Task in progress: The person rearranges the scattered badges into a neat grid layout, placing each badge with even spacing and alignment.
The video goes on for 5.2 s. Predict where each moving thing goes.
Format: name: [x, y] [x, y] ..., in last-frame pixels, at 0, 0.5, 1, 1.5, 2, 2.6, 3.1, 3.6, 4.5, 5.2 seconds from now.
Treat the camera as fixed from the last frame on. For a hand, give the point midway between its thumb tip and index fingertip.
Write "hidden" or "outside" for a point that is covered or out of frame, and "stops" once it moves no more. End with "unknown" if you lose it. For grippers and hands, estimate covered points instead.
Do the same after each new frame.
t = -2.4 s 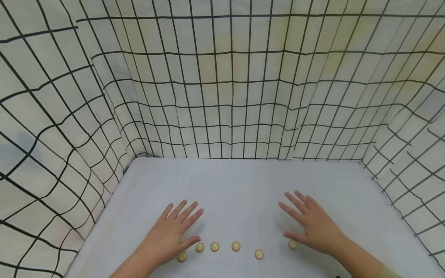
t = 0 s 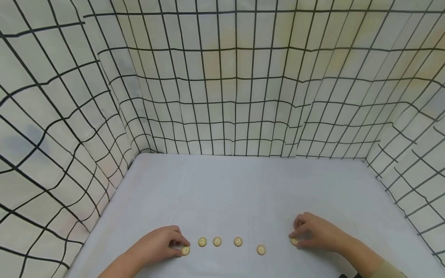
round cream badge: [294, 241] [292, 237] [279, 221] [262, 203] [250, 186] [245, 178] stops
right hand: [284, 240] [281, 237] [269, 222] [253, 204] [240, 187] [235, 178] [237, 178] [236, 178] [240, 178] [249, 197]

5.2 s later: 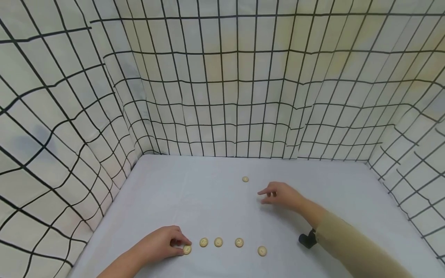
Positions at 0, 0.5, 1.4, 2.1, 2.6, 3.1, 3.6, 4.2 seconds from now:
round cream badge: [262, 251] [262, 251] [262, 251] [264, 243] [267, 226] [268, 204] [266, 186] [264, 178]
right hand: [251, 198] [251, 234] [252, 250] [254, 242] [258, 225] [259, 204] [256, 186] [255, 179]

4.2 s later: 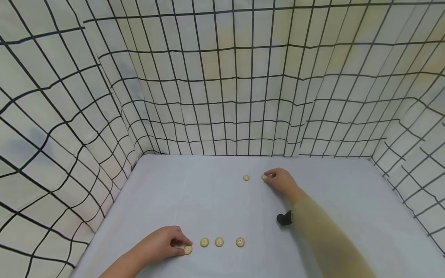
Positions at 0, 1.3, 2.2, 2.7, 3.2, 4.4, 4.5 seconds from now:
round cream badge: [240, 242] [240, 242] [240, 242] [240, 242] [240, 242] [253, 219] [256, 216]
right hand: [256, 177] [257, 179] [242, 218] [233, 240] [231, 242] [244, 219] [247, 217]

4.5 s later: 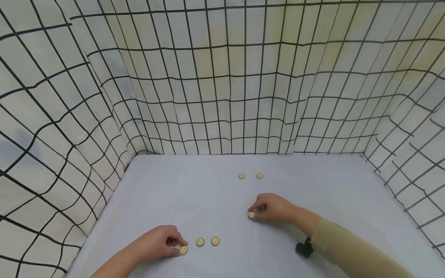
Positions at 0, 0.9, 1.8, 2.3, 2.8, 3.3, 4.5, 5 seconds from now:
round cream badge: [251, 215] [275, 183] [279, 175] stops
right hand: [242, 215] [266, 183] [270, 175] [269, 175] [261, 179] [240, 194] [207, 240] [207, 241]

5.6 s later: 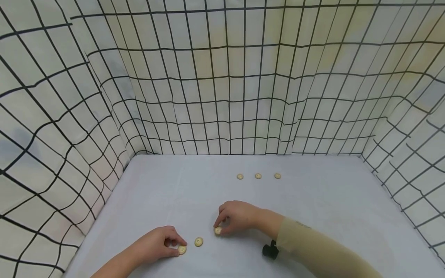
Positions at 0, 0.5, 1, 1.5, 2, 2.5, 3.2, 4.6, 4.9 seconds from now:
round cream badge: [218, 230] [233, 215] [261, 198] [281, 188] [281, 186] [281, 186] hidden [281, 187] [281, 187]
right hand: [210, 230] [225, 216] [251, 198] [272, 188] [271, 186] [271, 186] [266, 187] [212, 219] [201, 230]

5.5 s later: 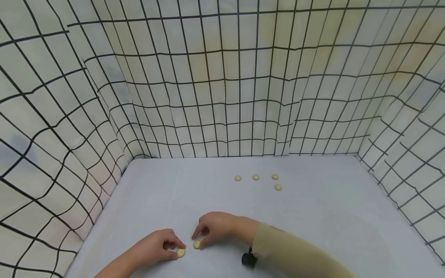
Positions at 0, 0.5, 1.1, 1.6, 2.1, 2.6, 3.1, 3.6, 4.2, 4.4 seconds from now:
round cream badge: [197, 245] [197, 245] [200, 240] [212, 226] [237, 206] [256, 190] stops
right hand: [189, 242] [189, 244] [193, 239] [204, 225] [229, 206] [248, 191] [249, 187] [248, 186] [265, 181] [268, 184]

